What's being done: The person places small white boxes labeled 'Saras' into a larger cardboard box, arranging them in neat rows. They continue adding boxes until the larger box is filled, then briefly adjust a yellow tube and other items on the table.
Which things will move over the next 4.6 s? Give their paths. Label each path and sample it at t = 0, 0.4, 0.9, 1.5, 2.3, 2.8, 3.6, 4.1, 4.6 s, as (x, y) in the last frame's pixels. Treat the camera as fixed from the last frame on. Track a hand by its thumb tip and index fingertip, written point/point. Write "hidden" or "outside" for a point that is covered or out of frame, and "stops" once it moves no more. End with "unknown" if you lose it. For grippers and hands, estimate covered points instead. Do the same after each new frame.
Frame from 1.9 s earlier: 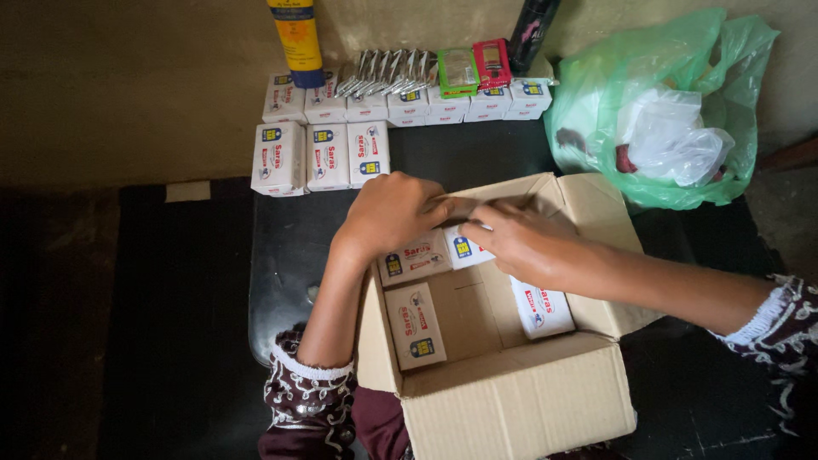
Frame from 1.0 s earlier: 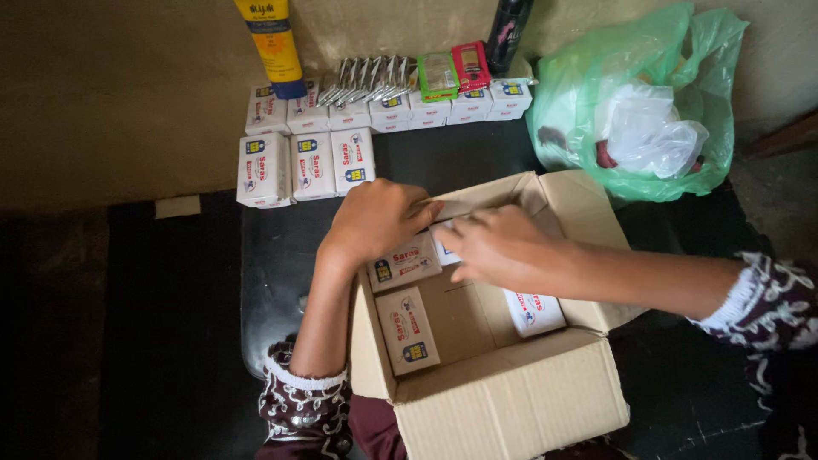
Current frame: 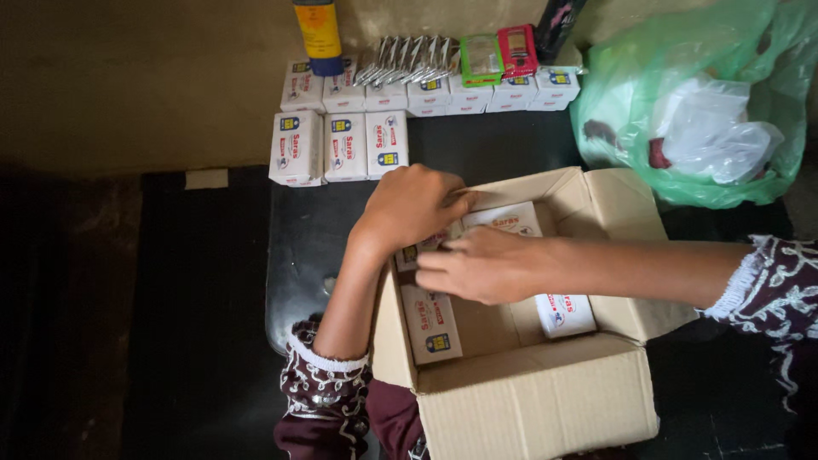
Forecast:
small white Saras box: (431, 322) (434, 324) (445, 300) (435, 290) stops
right hand: (461, 287)/(440, 277) (467, 310)/(453, 301) (483, 314)/(463, 275) (480, 313)/(464, 289) (528, 311)/(516, 300) (513, 326)/(515, 318) (521, 319)/(526, 308) (521, 332)/(519, 321) (513, 314)/(520, 309)

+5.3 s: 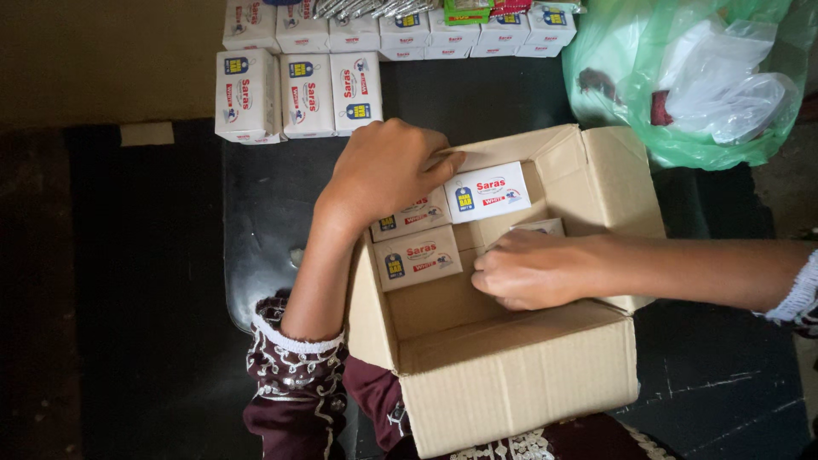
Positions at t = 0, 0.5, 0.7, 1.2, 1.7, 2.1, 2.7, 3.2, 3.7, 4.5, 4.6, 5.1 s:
small white Saras box: (543, 259) (543, 259) (543, 259) (543, 259) (547, 264) (549, 268) (531, 260) (505, 243) (495, 239) stops
right hand: (503, 300)/(504, 287) (545, 85)/(547, 69) (544, 74)/(558, 57) (553, 121)/(551, 20) (543, 243)/(503, 230) (545, 249)/(508, 233) (570, 271)/(510, 235) (513, 279)/(523, 228) (496, 272)/(499, 226) (509, 211)/(535, 194) (500, 155)/(524, 140) (411, 116)/(359, 81)

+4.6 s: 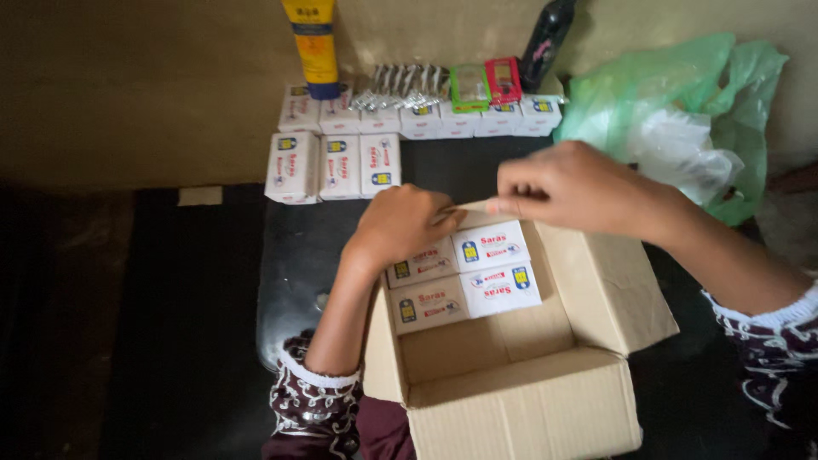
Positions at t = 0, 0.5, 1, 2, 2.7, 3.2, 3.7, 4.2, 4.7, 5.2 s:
small white Saras box: (380, 164) (378, 168) (387, 172) (478, 117) (474, 332) (459, 343) (462, 343) (436, 346) stops
left hand: (462, 215)/(444, 218) (458, 220)/(445, 220) (458, 219)/(441, 219) (461, 213)/(446, 214) (461, 212)/(445, 215) (460, 211)/(443, 216) (459, 211)/(445, 213) (459, 211)/(443, 214) (427, 225)/(423, 199) (399, 217)/(416, 208)
right hand: (495, 212)/(514, 201) (424, 184)/(383, 157) (409, 167)/(370, 162) (488, 154)/(491, 91) (495, 361)/(476, 305) (484, 368)/(459, 316) (517, 356)/(517, 342) (499, 363)/(488, 345) (462, 212)/(472, 205) (374, 186)/(325, 171)

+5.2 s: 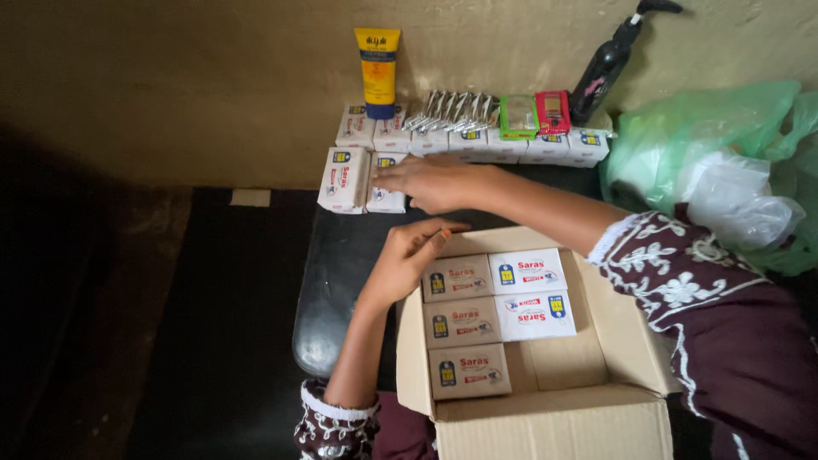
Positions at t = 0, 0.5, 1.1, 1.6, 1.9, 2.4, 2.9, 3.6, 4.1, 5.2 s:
small white Saras box: (387, 181) (409, 193) (426, 171) (509, 190) (560, 326) (553, 352) (553, 353) (544, 353) (543, 353) (544, 360)
left hand: (446, 235)/(462, 228) (416, 213)/(433, 211) (404, 205)/(420, 211) (418, 210)/(428, 214) stops
right hand: (419, 202)/(374, 183) (425, 204)/(396, 183) (436, 179)/(425, 151) (516, 216)/(517, 153) (572, 365)/(543, 290) (566, 373)/(541, 326) (582, 352)/(564, 328) (585, 354)/(582, 346) (571, 377)/(558, 325) (553, 298)/(565, 272)

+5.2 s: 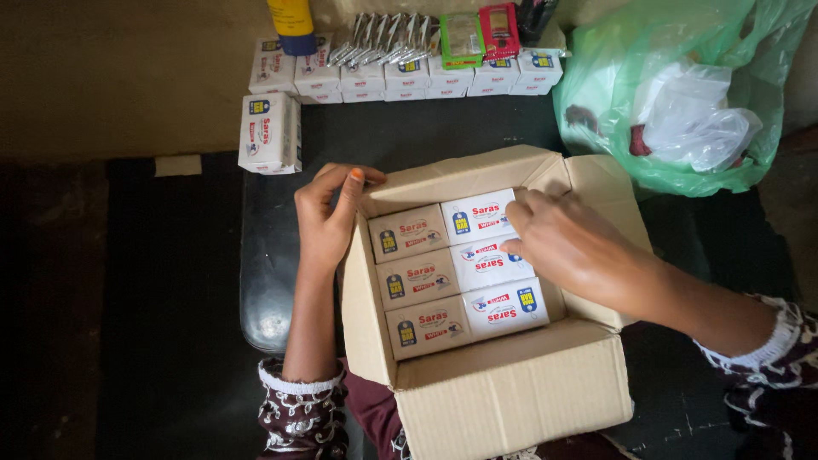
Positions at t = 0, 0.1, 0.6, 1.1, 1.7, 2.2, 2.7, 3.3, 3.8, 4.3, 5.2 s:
small white Saras box: (266, 132) (266, 132) (266, 132) (277, 136) (282, 128) (356, 140) (310, 123) (446, 230) (456, 244) (442, 240) (414, 244)
left hand: (361, 170)/(374, 176) (361, 171)/(375, 175) (362, 171)/(376, 172) (274, 135)/(235, 125) (314, 154)/(255, 121) (359, 177)/(338, 121) (320, 153)/(298, 103) (410, 285)/(435, 189) (428, 301)/(432, 199) (391, 227)/(389, 191) (374, 221)/(386, 192)
right hand: (511, 252)/(523, 224) (509, 239)/(523, 217) (496, 228)/(511, 220) (465, 217)/(495, 208) (465, 222)/(493, 217) (482, 213)/(507, 204) (522, 187)/(539, 177) (499, 276)/(489, 174) (486, 274)/(479, 208) (466, 268)/(460, 207) (452, 273)/(419, 233)

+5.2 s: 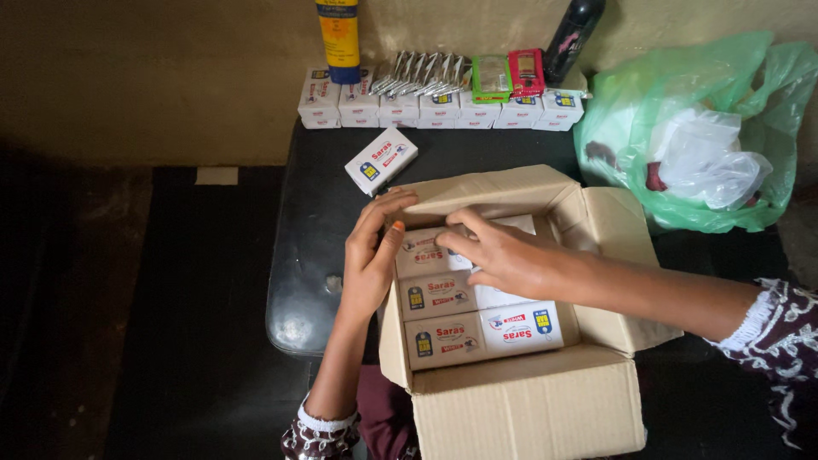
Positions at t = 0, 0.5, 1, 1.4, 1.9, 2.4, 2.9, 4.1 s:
small white Saras box: (435, 252) (432, 251) (454, 252) (465, 267) (471, 263) (458, 261) (429, 245) (430, 246)
right hand: (470, 282)/(440, 241) (482, 255)/(443, 236) (491, 274)/(446, 245) (496, 301)/(422, 253) (502, 314)/(450, 239) (484, 275)/(469, 224) (451, 266)/(458, 241) (456, 269)/(464, 242)

